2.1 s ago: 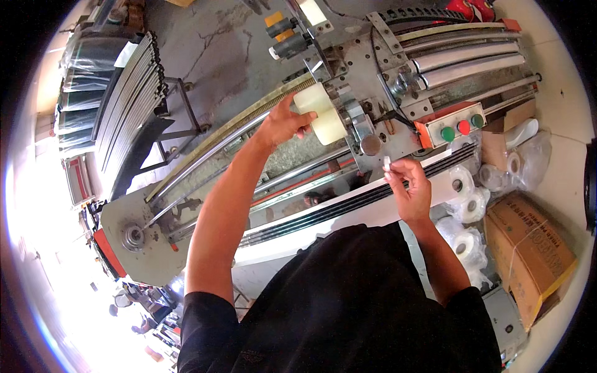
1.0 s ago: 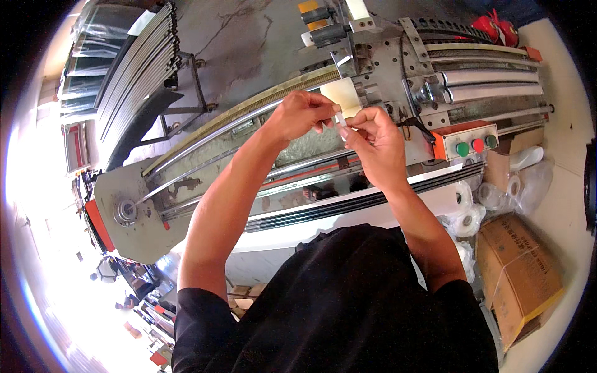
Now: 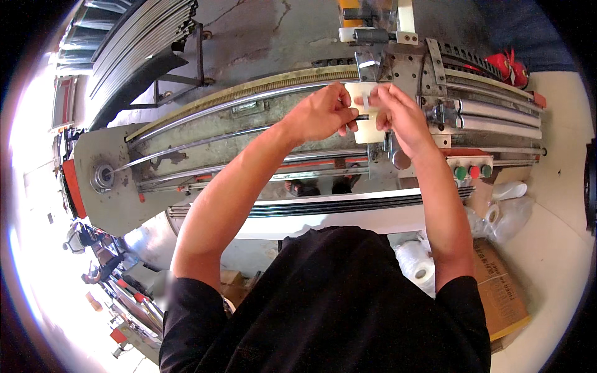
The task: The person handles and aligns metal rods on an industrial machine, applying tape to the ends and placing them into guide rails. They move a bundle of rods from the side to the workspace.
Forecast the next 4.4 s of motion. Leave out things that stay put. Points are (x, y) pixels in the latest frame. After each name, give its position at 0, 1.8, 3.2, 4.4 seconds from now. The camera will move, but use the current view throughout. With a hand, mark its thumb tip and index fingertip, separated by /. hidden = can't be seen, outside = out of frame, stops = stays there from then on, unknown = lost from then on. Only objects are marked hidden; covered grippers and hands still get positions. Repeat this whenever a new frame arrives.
long dark wrapped metal rod: (243, 132) (259, 129) (248, 129) (309, 214)
left hand: (357, 111)/(346, 109) (356, 120)/(347, 115) (151, 149)/(154, 147) (298, 216)/(300, 217)
right hand: (381, 88)/(372, 94) (399, 159)/(402, 150) (318, 111)/(310, 125) (449, 199)/(447, 211)

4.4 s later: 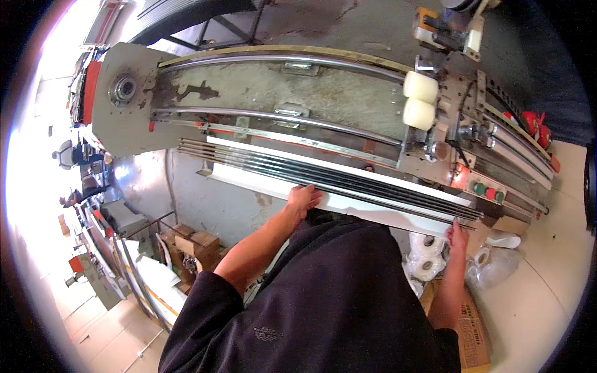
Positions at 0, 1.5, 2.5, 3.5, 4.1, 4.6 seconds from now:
short metal cylinder sleeve: hidden hidden (426, 163) (426, 163) (429, 162) (430, 194)
left hand: (313, 186)/(313, 188) (292, 259)/(293, 258) (234, 253)/(236, 253) (300, 262)/(299, 256) (321, 285)/(318, 279) (316, 276)/(316, 273)
right hand: (454, 218)/(450, 229) (327, 210)/(324, 205) (339, 260)/(339, 251) (425, 193)/(424, 185) (427, 167)/(431, 154) (427, 196)/(435, 188)

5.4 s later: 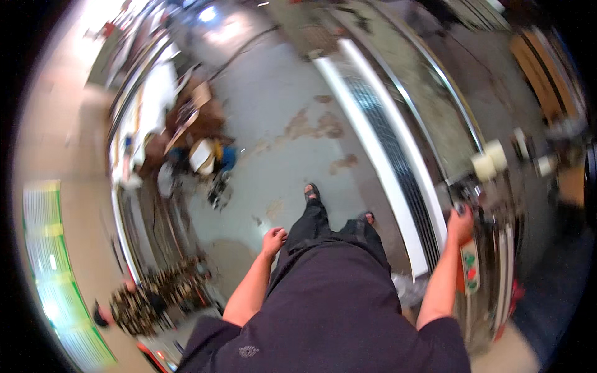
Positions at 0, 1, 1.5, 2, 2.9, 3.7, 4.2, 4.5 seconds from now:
left hand: (282, 231)/(282, 230) (249, 251)/(251, 252) (207, 227)/(211, 228) (185, 265)/(188, 266) (143, 282)/(146, 287) (135, 292)/(133, 292) stops
right hand: (453, 207)/(463, 202) (372, 176)/(379, 167) (230, 167)/(233, 164) (146, 205)/(148, 205) (128, 253)/(129, 253) (129, 250)/(131, 250) (133, 252)/(139, 252) (128, 248)/(130, 248)

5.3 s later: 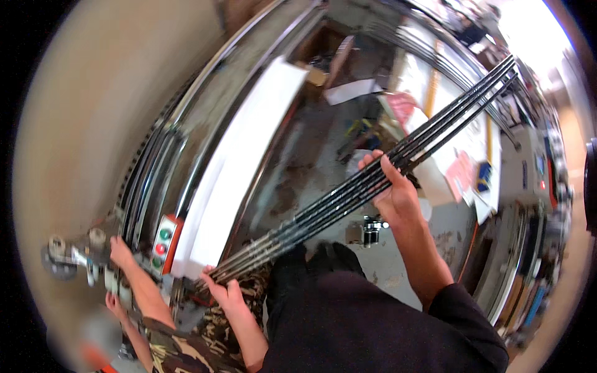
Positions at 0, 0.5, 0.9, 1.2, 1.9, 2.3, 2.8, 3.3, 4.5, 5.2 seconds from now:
bundle of dark metal rods: (364, 186) (436, 330) (440, 352) (455, 346) (466, 324) (468, 315) (471, 311) (483, 310) (483, 300) (472, 297)
left hand: (199, 275)/(206, 268) (329, 262)/(330, 247) (465, 270)/(463, 269) (498, 258)/(497, 258) (516, 245)/(514, 244) (512, 243)/(509, 244) (512, 242)/(510, 243) (510, 252)/(509, 250) (503, 253)/(501, 254) (503, 253)/(501, 252)
right hand: (385, 159)/(375, 154) (452, 332)/(452, 326) (457, 363)/(457, 360) (466, 360)/(465, 357) (482, 339)/(481, 337) (482, 330)/(481, 329) (478, 326)/(478, 325) (475, 331)/(473, 331) (488, 303)/(489, 303) (493, 306)/(493, 306)

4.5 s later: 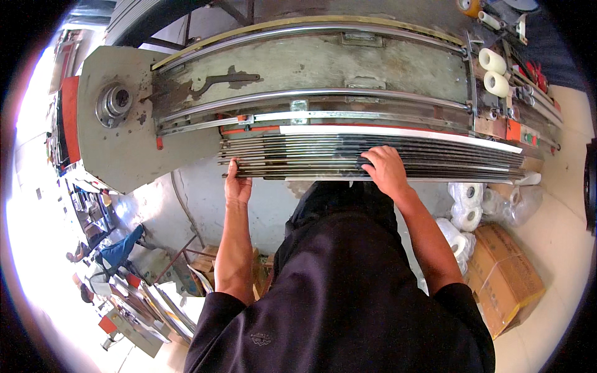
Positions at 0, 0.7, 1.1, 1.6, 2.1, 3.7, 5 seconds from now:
bundle of dark metal rods: (359, 170) (355, 168) (447, 171) stops
long dark rod with bare metal end: hidden (366, 144) (374, 143) (380, 150) (464, 150) (513, 84) (515, 100)
left hand: (231, 161)/(235, 157) (232, 166)/(234, 166) (236, 168)/(233, 169) (207, 143)/(206, 137) (243, 131)/(235, 121) (475, 43)/(461, 38) (500, 67)/(488, 61)
right hand: (364, 167)/(364, 155) (374, 151)/(376, 143) (378, 147)/(380, 140) (376, 156)/(377, 147) (451, 156)/(451, 146) (511, 89)/(516, 79) (515, 106)/(519, 96)

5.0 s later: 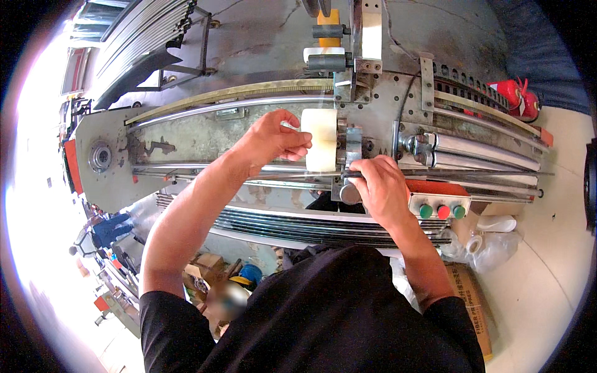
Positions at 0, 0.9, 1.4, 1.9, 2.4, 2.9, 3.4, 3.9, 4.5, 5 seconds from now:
long dark rod with bare metal end: (347, 173) (341, 150) (342, 150) (343, 151) (351, 145) (367, 143) (371, 140) (357, 139) (352, 139) (351, 139)
left hand: (308, 135)/(298, 128) (314, 152)/(313, 142) (314, 157)/(307, 129) (314, 155)/(308, 120) (286, 147)/(281, 140) (322, 173)/(322, 133) (325, 168)/(325, 130) (329, 172)/(326, 131) (317, 176)/(314, 131) (314, 174)/(313, 129)
right hand: (354, 179)/(356, 167) (348, 156)/(353, 146) (347, 156)/(354, 149) (350, 161)/(357, 150) (363, 150)/(369, 136) (374, 148)/(376, 133) (447, 225)/(461, 207) (384, 223)/(383, 211) (404, 247)/(400, 239) (399, 243)/(394, 237)

